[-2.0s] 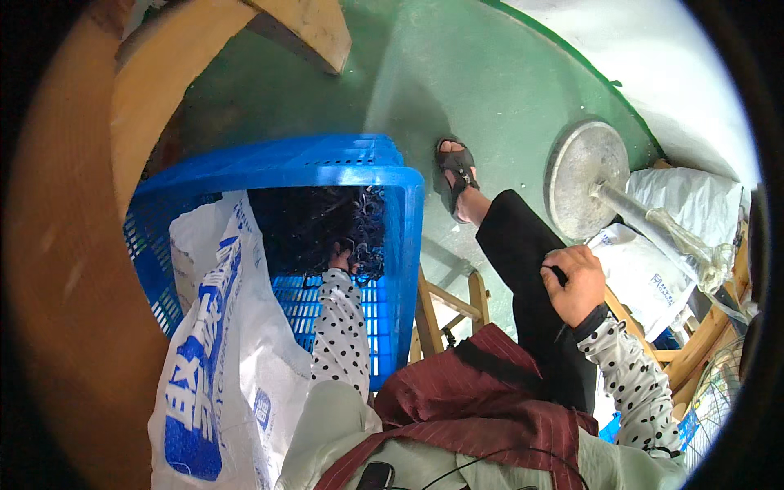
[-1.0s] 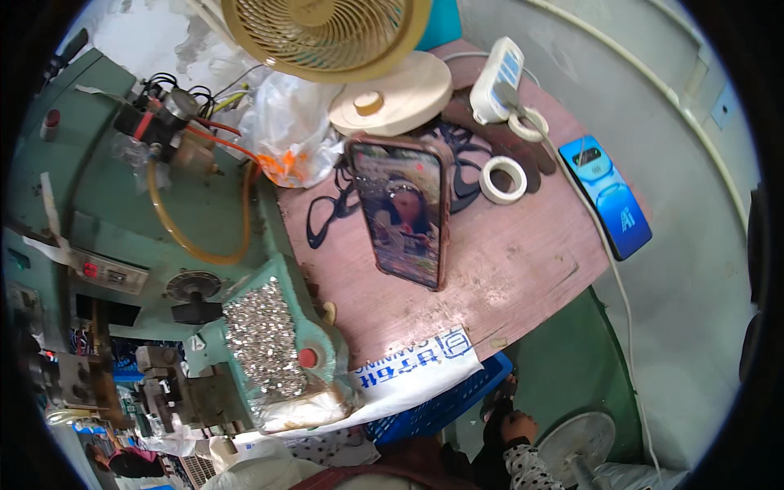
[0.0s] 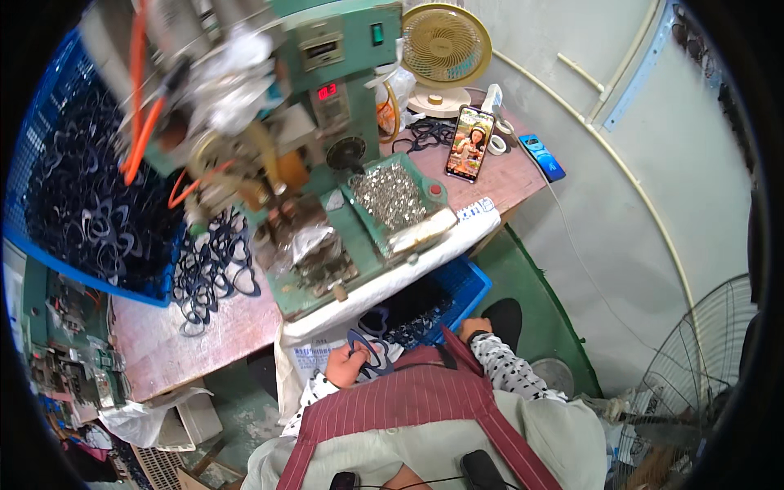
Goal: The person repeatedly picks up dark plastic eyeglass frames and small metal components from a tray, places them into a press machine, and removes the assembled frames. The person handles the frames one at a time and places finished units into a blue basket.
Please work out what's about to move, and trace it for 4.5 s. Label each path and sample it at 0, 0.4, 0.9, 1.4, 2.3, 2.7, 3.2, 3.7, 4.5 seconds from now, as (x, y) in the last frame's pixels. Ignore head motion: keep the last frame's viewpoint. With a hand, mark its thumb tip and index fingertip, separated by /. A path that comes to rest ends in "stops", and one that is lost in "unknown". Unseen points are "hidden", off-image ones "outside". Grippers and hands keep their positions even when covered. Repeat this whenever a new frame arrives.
dark blue heart-shaped eyeglass frame: (368, 353) (230, 402) (244, 369) (255, 357) (258, 352) (262, 348) (262, 343) (265, 348) (247, 384)
dark blue heart-shaped eyeglass frame: (374, 343) (249, 367) (257, 338) (265, 332) (272, 330) (274, 329) (275, 328) (274, 331) (252, 352)
left hand: (363, 353)/(374, 348) (227, 391)/(240, 388) (239, 355)/(243, 347) (251, 345)/(252, 336) (256, 341)/(260, 330) (258, 337)/(262, 327) (259, 334)/(263, 324) (263, 341)/(265, 329) (244, 366)/(249, 354)
right hand: (462, 332)/(464, 329) (437, 335)/(437, 331) (423, 340)/(423, 338) (420, 342)/(419, 340) (425, 349)/(423, 345) (428, 349)/(426, 346) (428, 348)/(427, 346) (418, 349)/(416, 346) (404, 316)/(402, 313)

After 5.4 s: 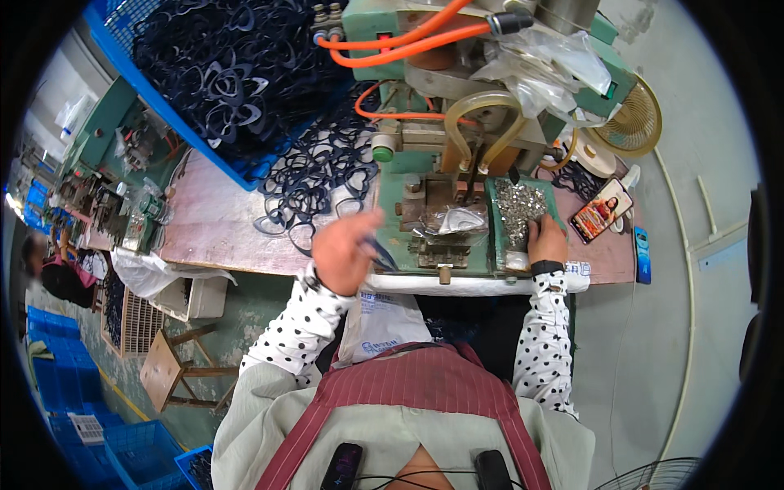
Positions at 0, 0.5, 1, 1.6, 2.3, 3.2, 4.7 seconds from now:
dark blue heart-shaped eyeglass frame: (375, 249) (472, 275) (470, 273) (467, 275) (467, 275) hidden hidden
dark blue heart-shaped eyeglass frame: (303, 220) (303, 220) (303, 220) (302, 212) (406, 244) (452, 296) (456, 281)
small silver metal hinge: hidden hidden hidden (534, 219) (497, 206) (453, 210) hidden
left hand: (381, 237)/(378, 214) (466, 287)/(489, 279) (469, 286)/(489, 269) (323, 231)/(325, 226) (413, 244)/(430, 234) (451, 301)/(476, 292) (390, 211)/(388, 193)
right hand: (530, 223)/(540, 222) (520, 225)/(529, 214) (531, 222)/(534, 221) (536, 224)/(538, 217) (501, 214)/(499, 203) (454, 210)/(482, 183) (537, 223)/(536, 222)

